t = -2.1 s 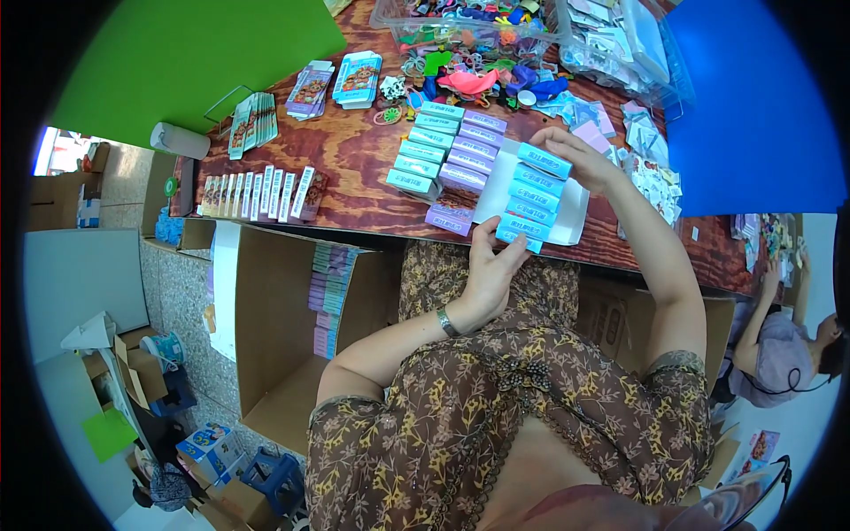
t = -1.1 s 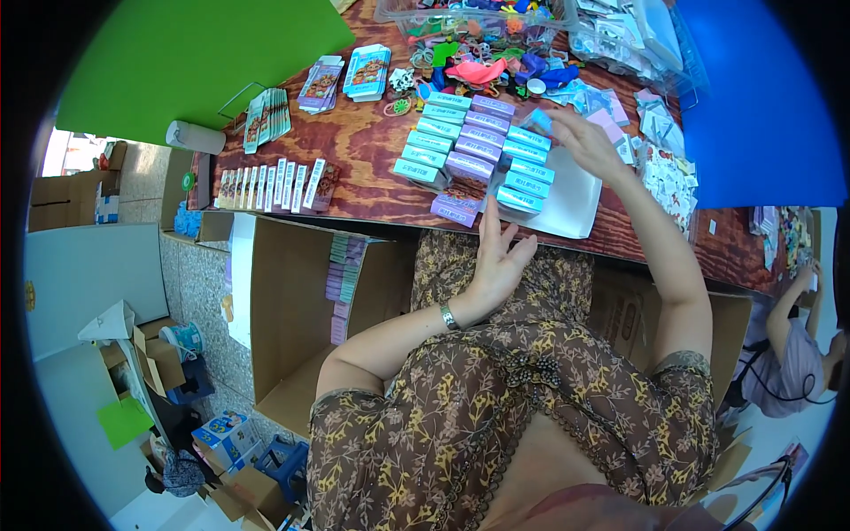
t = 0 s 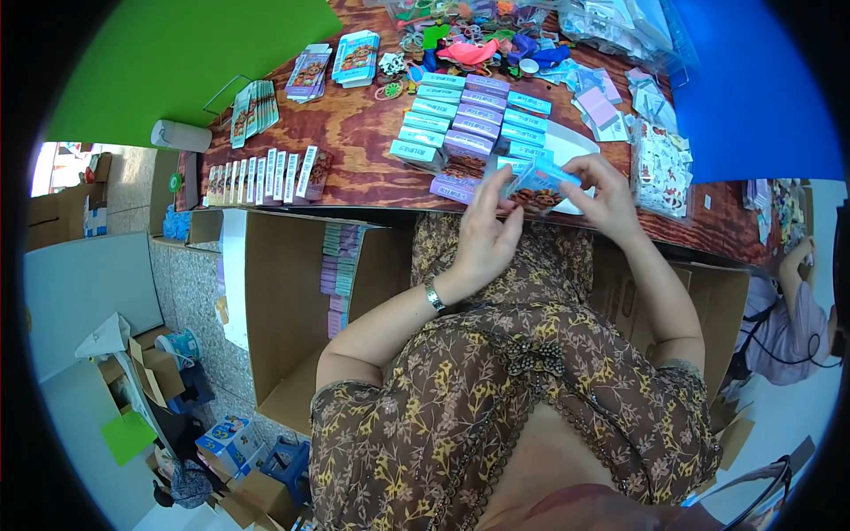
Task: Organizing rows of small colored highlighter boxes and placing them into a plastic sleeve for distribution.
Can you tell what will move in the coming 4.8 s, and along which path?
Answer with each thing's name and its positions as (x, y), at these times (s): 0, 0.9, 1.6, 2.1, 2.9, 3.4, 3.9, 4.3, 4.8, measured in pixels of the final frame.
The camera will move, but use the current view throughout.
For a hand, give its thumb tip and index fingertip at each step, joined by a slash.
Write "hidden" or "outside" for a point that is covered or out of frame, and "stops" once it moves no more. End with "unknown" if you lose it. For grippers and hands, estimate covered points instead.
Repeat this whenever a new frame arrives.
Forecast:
blue highlighter box: (547, 185) (574, 190) (571, 189) (565, 194) (523, 171) (534, 168) stops
blue highlighter box: (514, 177) hidden hidden hidden (455, 233) (511, 213) (555, 215) (528, 199) hidden
left hand: (522, 213)/(506, 166) (508, 252)/(515, 231) (509, 248)/(517, 234) (500, 238)/(508, 226) (487, 239)/(481, 230) (480, 194)/(490, 196) (494, 200)/(491, 184) (516, 218)/(538, 202) (515, 214)/(541, 192)
right hand: (562, 189)/(566, 173) (599, 186)/(596, 170) (593, 192)/(590, 175) (585, 199)/(581, 180) (535, 189)/(528, 168) (556, 212)/(550, 169) (574, 228)/(574, 203) (534, 205)/(545, 173) (536, 94)/(550, 78)

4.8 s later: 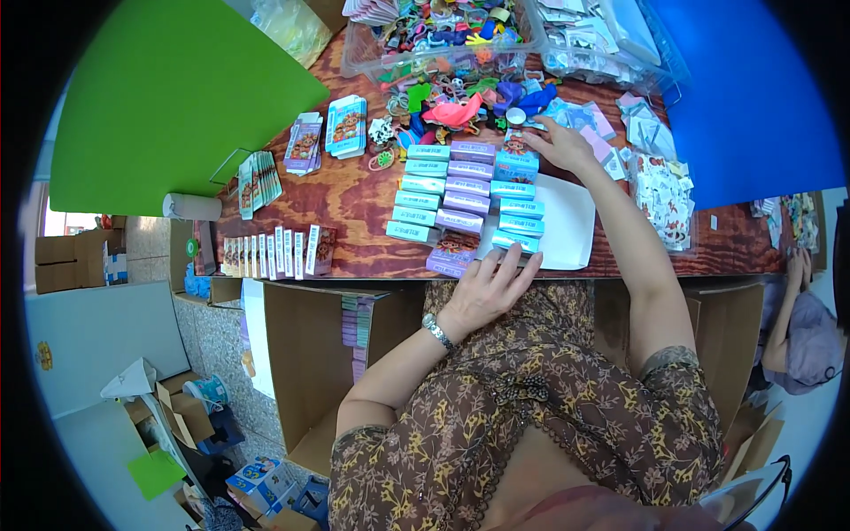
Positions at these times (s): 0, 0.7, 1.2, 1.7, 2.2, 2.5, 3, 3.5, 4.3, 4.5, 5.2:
blue highlighter box: (517, 155) (526, 159) (545, 153) (510, 165) (518, 163) (516, 170) (516, 170) (513, 174) (512, 177) (515, 175) (520, 170)
blue highlighter box: (515, 242) (527, 236) (535, 233) (533, 236) (531, 234) (521, 240) (514, 232) (509, 239) stops
blue highlighter box: hidden hidden (522, 254) (520, 253) (522, 250) (518, 251) (508, 243) (497, 281) (525, 302) (510, 287) (512, 256)
purple highlighter box: (452, 256) (452, 256) (452, 256) (452, 256) (452, 256) (452, 256) (457, 258) (464, 240) (457, 229) stops
left hand: (512, 278)/(536, 255) (522, 251)/(534, 226) (508, 237)/(539, 201) (514, 235)/(537, 204) (512, 232)/(533, 197) (504, 234)/(502, 187) (445, 289)/(448, 263) (452, 254)/(457, 232) (510, 300)/(519, 283) (508, 287)/(496, 267) (496, 272)/(485, 260)
right hand: (527, 143)/(540, 121) (536, 172)/(519, 144) (559, 159)/(551, 135) (541, 184)/(525, 156) (527, 183)/(523, 150) (527, 253)/(515, 173) (532, 256)/(517, 173) (527, 206)/(534, 160) (526, 205)/(527, 166) (532, 208)/(534, 166) (530, 267)/(522, 248)

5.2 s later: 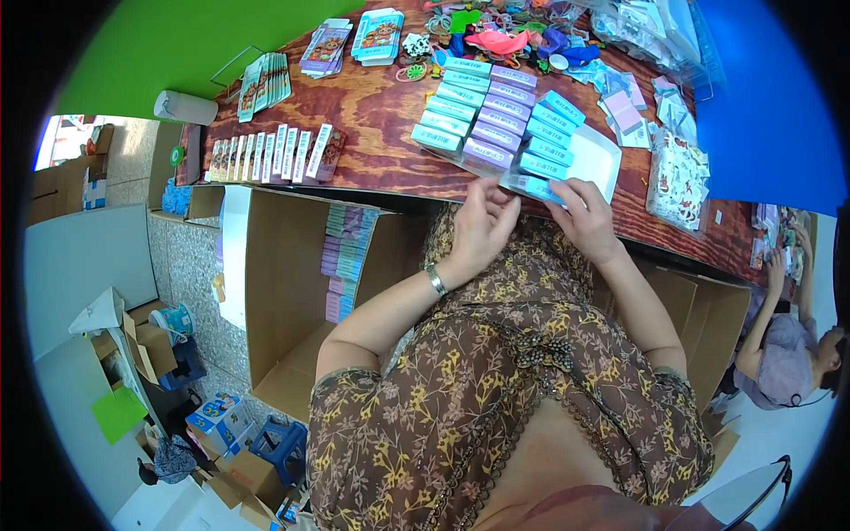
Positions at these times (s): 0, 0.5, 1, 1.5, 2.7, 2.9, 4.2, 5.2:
row of blue highlighter boxes: (550, 135) (552, 131) (541, 128) (540, 121) (519, 128) stops
blue highlighter box: (562, 109) (566, 103) (542, 99) (540, 89) stops
blue highlighter box: (542, 167) (547, 162) (539, 158) (532, 152) hidden hidden hidden (513, 151)
blue highlighter box: (539, 190) (544, 179) (538, 173) (528, 167) hidden hidden hidden (504, 168)
row of pink highlighter boxes: (296, 153) (296, 153) (296, 153) (296, 153) (284, 158) (292, 156) (312, 125) (624, 158)
left hand: (519, 204)/(509, 190) (534, 204)/(546, 181) (527, 189)/(549, 169) (513, 183)/(532, 161) (278, 175)/(256, 170) (291, 167)/(274, 168) (300, 141)/(295, 139) (612, 228)/(591, 152)
right hand: (552, 207)/(551, 184) (574, 138)/(584, 107) (548, 111)/(545, 88) (544, 98)/(549, 70) (342, 149)/(297, 152) (342, 146)/(299, 155) (348, 100)/(343, 75) (659, 131)/(655, 107)

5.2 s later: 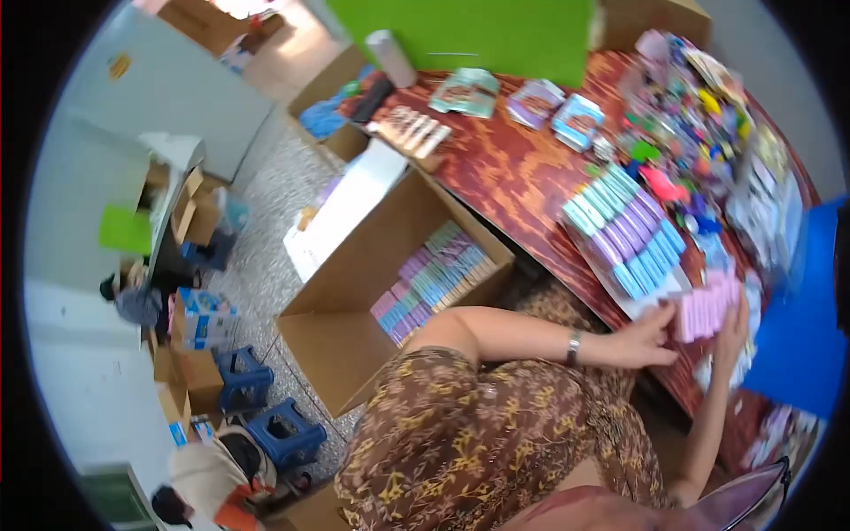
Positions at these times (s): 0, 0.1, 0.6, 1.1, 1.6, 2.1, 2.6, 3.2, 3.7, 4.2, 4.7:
row of pink highlighter boxes: (707, 308) (700, 296) (686, 287) (679, 275) (657, 255) stops
bunch of yellow highlighter boxes: (424, 138) (424, 138) (424, 138) (424, 138) (424, 138) (417, 157) (427, 152) (735, 310) (688, 354) (677, 327) (692, 333)
bunch of yellow highlighter boxes: (396, 126) (396, 126) (396, 126) (396, 126) (396, 126) (390, 136) (407, 131) (731, 266) (694, 328) (671, 302) (681, 310)
left hand: (670, 359)/(681, 295) (663, 357)/(671, 292) (644, 357)/(636, 301) (628, 343)/(623, 291) (588, 307)/(595, 286) (365, 116)/(361, 125) (398, 132)/(396, 133) (689, 335)/(721, 266) (669, 369)/(688, 320) (653, 339)/(663, 296) (646, 344)/(659, 304)
right hand: (731, 301)/(737, 281) (719, 294)/(724, 275) (691, 266)/(689, 251) (692, 269)/(695, 249) (715, 267)/(721, 252) (469, 188)/(450, 161) (422, 163)/(433, 128) (735, 331)/(763, 304) (694, 370)/(713, 356) (672, 340)/(699, 327) (676, 346)/(700, 337)

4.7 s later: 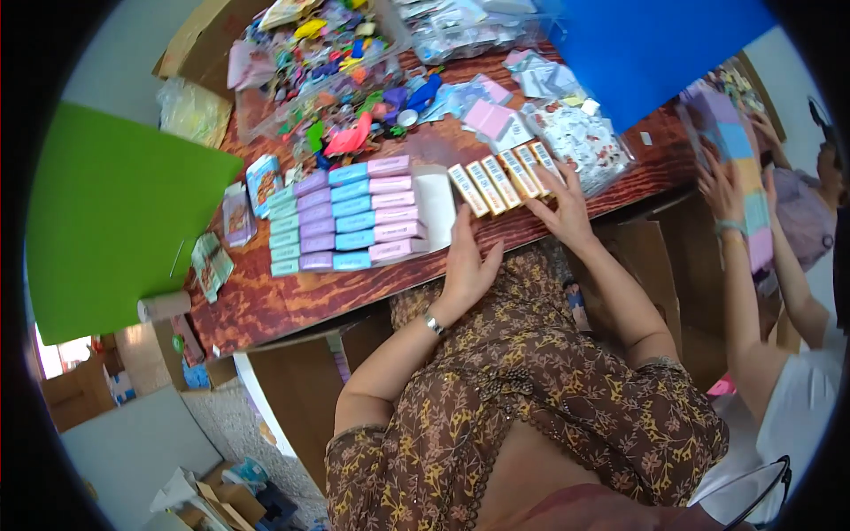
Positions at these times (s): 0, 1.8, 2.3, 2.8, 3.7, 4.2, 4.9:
row of pink highlighter boxes: (393, 208) (393, 208) (383, 174) (404, 203) (383, 213) stops
bunch of yellow highlighter boxes: (533, 169) (435, 161) (446, 134) (434, 117) (412, 181) (407, 186) (397, 190)
bunch of yellow highlighter boxes: (483, 187) (467, 201) stops
white cardboard display tray: (433, 207) (431, 213) (409, 236) stops
left hand: (498, 243)/(466, 207) (463, 246)/(453, 220) (424, 272)/(427, 181) (410, 250)/(412, 195) (393, 258)/(393, 215) stops
right hand: (527, 202)/(535, 169) (454, 177)/(428, 132) (464, 151)/(447, 107) (448, 132)/(435, 95) (433, 198)/(402, 184) (429, 202)/(397, 194) (414, 205)/(406, 193)

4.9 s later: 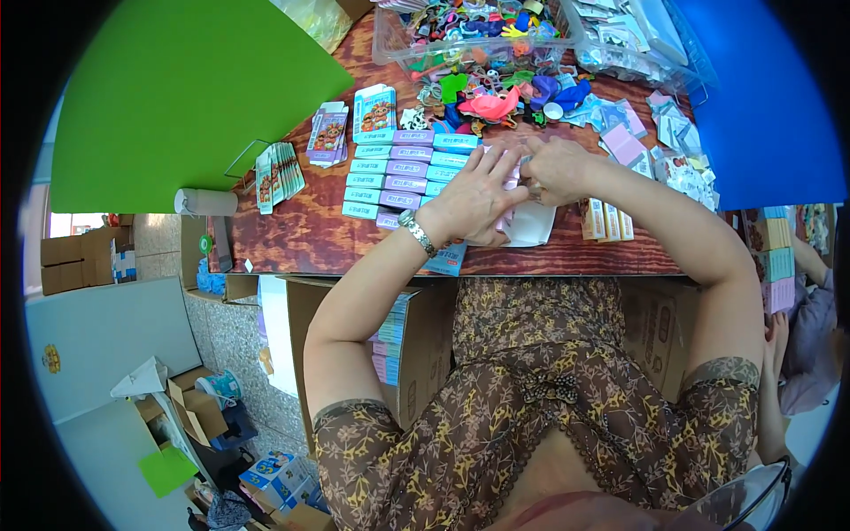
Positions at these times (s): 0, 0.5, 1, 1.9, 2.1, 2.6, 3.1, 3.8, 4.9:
blue highlighter box: (446, 258) (446, 258) (446, 258) (446, 258) (446, 258) (440, 252) (434, 238) (441, 236) hidden
row of pink highlighter boxes: (506, 192) (505, 189) (506, 193) (503, 193) (503, 200) (489, 186) (495, 178) (492, 177) (499, 195)
bunch of yellow highlighter boxes: (527, 173) (542, 173) (530, 164) (529, 171) (534, 176) (516, 191) stops
left hand: (504, 235)/(524, 192) (500, 230)/(525, 191) (503, 234)/(518, 182) (510, 238)/(528, 149) (510, 258)/(525, 167) (446, 278)/(459, 257) (447, 239)/(454, 208) (466, 242)/(467, 196) (481, 236)/(488, 193)
right hand: (541, 195)/(535, 179) (543, 197)/(530, 140) (536, 192)/(511, 129) (537, 198)/(526, 133) (544, 203)/(533, 131) (499, 239)/(471, 230) (494, 241)/(469, 210) (495, 223)/(476, 201) (451, 168)/(438, 127)

